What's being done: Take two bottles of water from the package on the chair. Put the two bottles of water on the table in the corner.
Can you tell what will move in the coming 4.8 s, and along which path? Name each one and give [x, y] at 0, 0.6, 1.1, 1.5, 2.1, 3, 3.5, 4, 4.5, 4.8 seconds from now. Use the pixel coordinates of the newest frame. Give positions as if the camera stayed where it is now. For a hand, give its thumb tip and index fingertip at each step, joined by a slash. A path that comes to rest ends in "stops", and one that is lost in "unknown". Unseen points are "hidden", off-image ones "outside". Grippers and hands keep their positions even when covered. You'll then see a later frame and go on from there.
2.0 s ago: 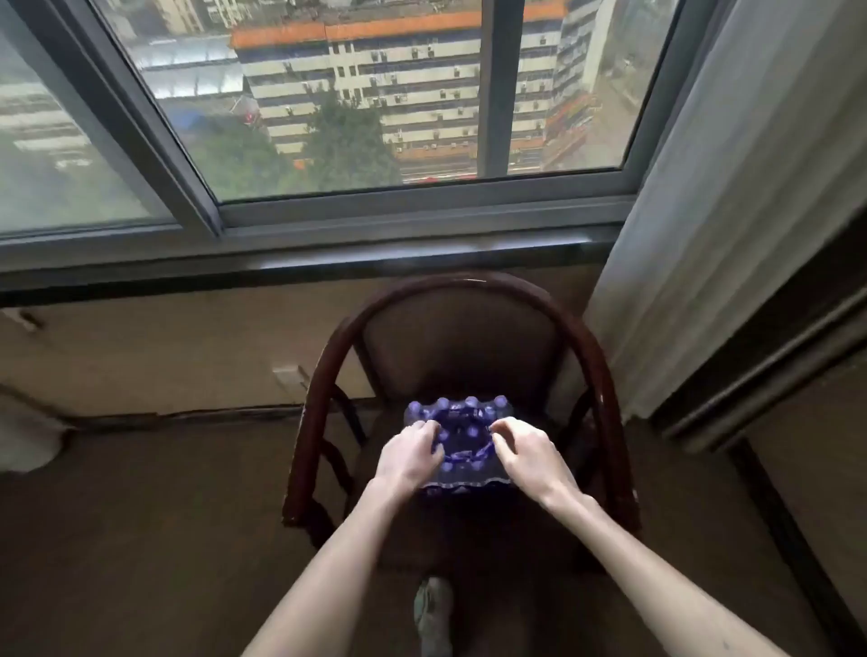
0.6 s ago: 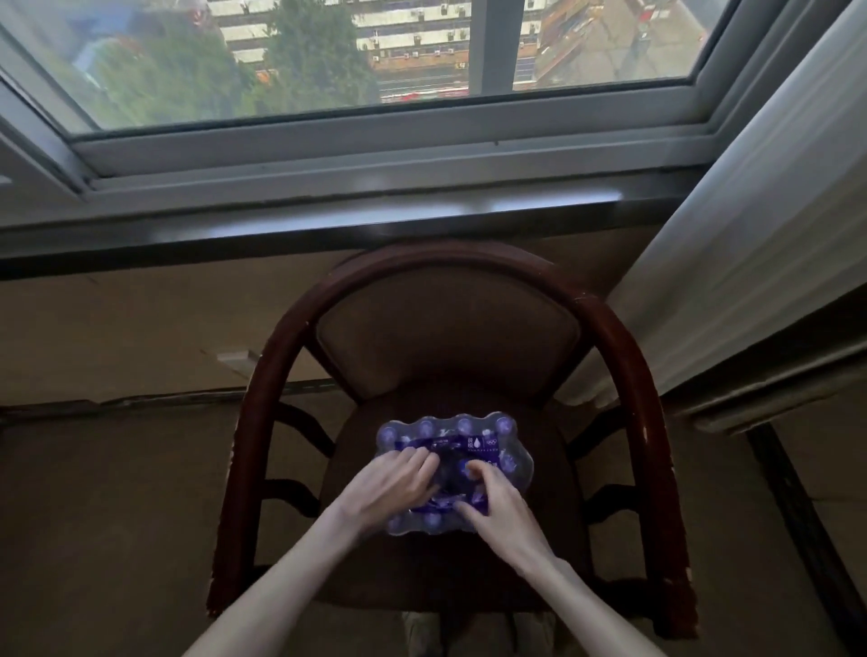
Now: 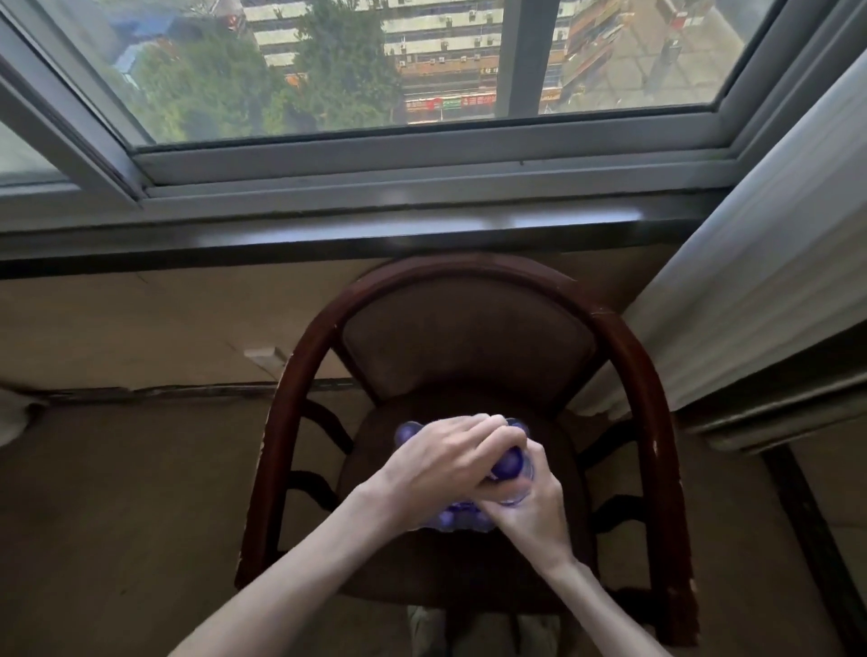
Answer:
water bottle with purple cap: [499, 477] [558, 490] [565, 490] [524, 449] [254, 331] hidden hidden outside outside outside
water bottle with purple cap: hidden [478, 472] [470, 471] [421, 460] [79, 443] hidden hidden hidden outside outside
left hand: [529, 479]/[518, 440] [483, 482]/[473, 464] [486, 467]/[477, 458] [426, 440]/[419, 436] [61, 274]/[79, 322] unknown
right hand: [465, 494]/[500, 442] [518, 499]/[551, 460] [521, 498]/[556, 464] [478, 469]/[521, 428] [194, 362]/[272, 277] unknown

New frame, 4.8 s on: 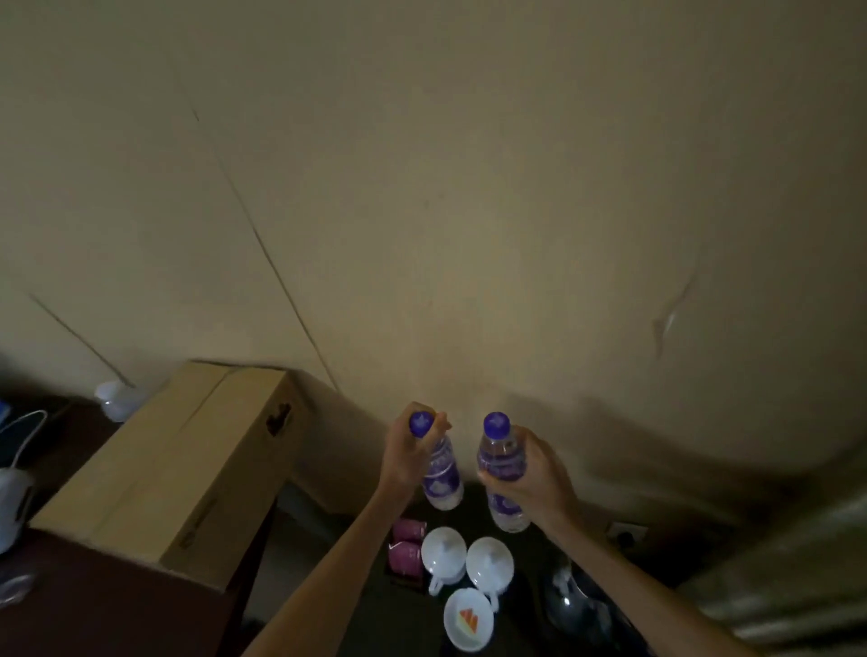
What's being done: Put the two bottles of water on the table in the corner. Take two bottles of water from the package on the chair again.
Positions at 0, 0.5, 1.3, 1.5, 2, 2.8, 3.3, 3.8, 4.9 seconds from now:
water bottle with purple cap: [503, 471] [483, 489] [474, 504] [475, 503] [475, 503] outside hidden hidden hidden
water bottle with purple cap: [436, 463] [435, 482] [432, 496] [432, 496] [436, 495] [400, 623] hidden hidden hidden
left hand: [441, 420]/[437, 425] [448, 465]/[445, 466] [447, 497]/[443, 477] [448, 495]/[442, 478] [447, 497]/[441, 478] outside/[690, 643] unknown
right hand: [477, 477]/[493, 450] [469, 506]/[477, 474] [463, 510]/[470, 479] [463, 507]/[468, 479] [467, 505]/[473, 481] outside unknown

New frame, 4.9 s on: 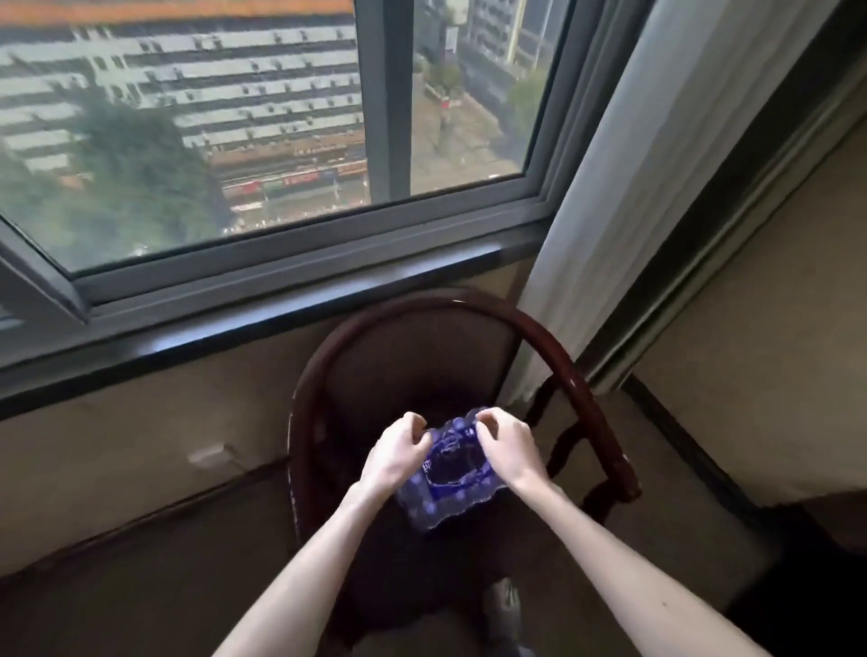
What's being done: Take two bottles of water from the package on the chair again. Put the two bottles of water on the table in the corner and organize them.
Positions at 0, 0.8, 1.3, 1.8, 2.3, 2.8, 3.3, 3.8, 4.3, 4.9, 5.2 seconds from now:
water bottle with purple cap: hidden hidden hidden hidden [447, 460] [449, 444] [448, 397] [383, 388] outside hidden hidden
water bottle with purple cap: hidden hidden hidden hidden [468, 451] [479, 434] [496, 367] [443, 348] outside hidden hidden
left hand: [431, 436]/[427, 429] [449, 465]/[441, 456] unknown
right hand: [479, 426]/[475, 421] [457, 459]/[456, 449] [453, 441]/[458, 446] [457, 446]/[457, 453] [462, 451]/[461, 439] [473, 443]/[488, 430] [488, 335]/[491, 325] [387, 239]/[384, 249] outside unknown

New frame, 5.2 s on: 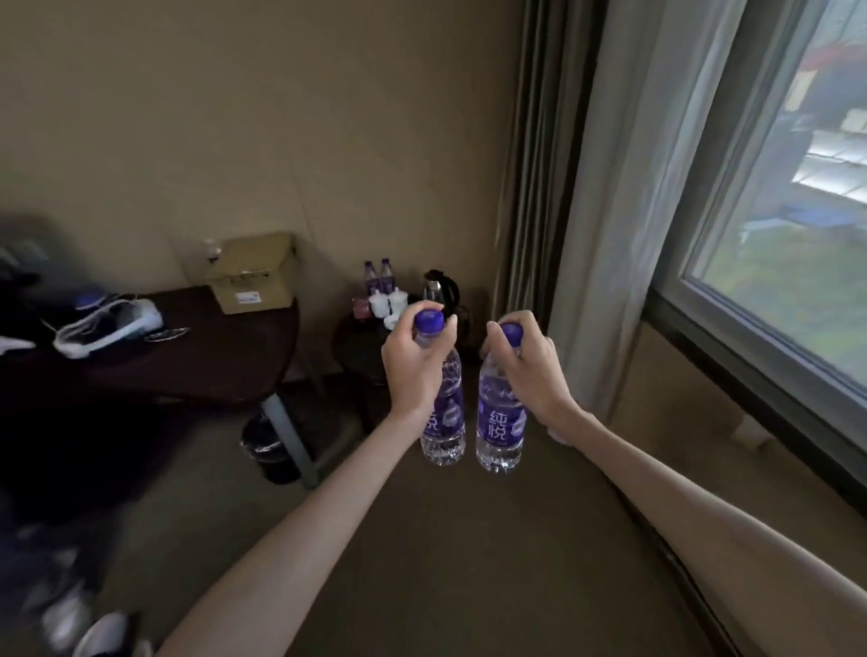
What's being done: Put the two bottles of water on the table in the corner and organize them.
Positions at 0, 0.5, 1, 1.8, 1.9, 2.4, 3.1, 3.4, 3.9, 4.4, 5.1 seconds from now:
water bottle with purple cap: [439, 390] [396, 289] [397, 234] [398, 235] [398, 244] [401, 271] [402, 279] stops
water bottle with purple cap: [501, 400] [429, 247] [404, 189] [407, 195] [405, 204] [406, 234] [409, 241] [409, 243] [407, 242] [406, 243] [399, 235]
left hand: [458, 318]/[445, 311] [398, 235]/[391, 237] [398, 198]/[393, 198] [401, 214]/[398, 209] [401, 225]/[397, 220] [406, 257]/[399, 249] [405, 264]/[401, 260] [404, 266]/[401, 262] [403, 265]/[400, 261] [403, 265]/[399, 260] [374, 271]/[370, 269]
right hand: [489, 325]/[494, 331] [425, 238]/[428, 239] [411, 198]/[412, 196] [405, 215]/[408, 214] [404, 223]/[407, 222] [408, 252]/[411, 252] [410, 266]/[410, 263] [411, 268]/[413, 265] [409, 268]/[414, 264] [410, 268]/[414, 264] [390, 260]/[389, 254]

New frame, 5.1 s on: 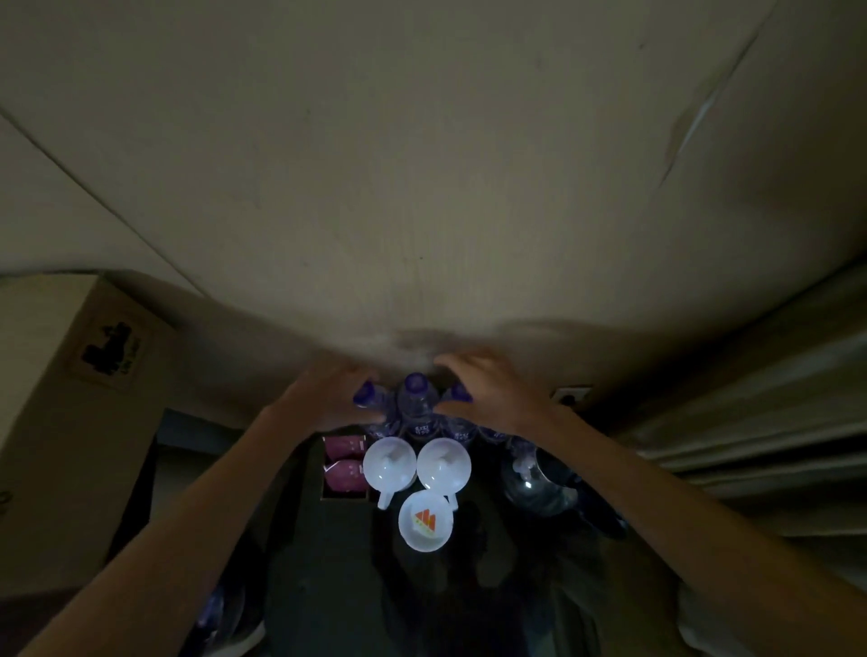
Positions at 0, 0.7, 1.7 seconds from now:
water bottle with purple cap: [494, 431] [494, 431] [498, 410]
left hand: [383, 414]/[373, 383] [371, 412]/[366, 385] [475, 411]/[470, 374]
right hand: [436, 407]/[436, 358] [409, 397]/[401, 385] [500, 414]/[509, 388]

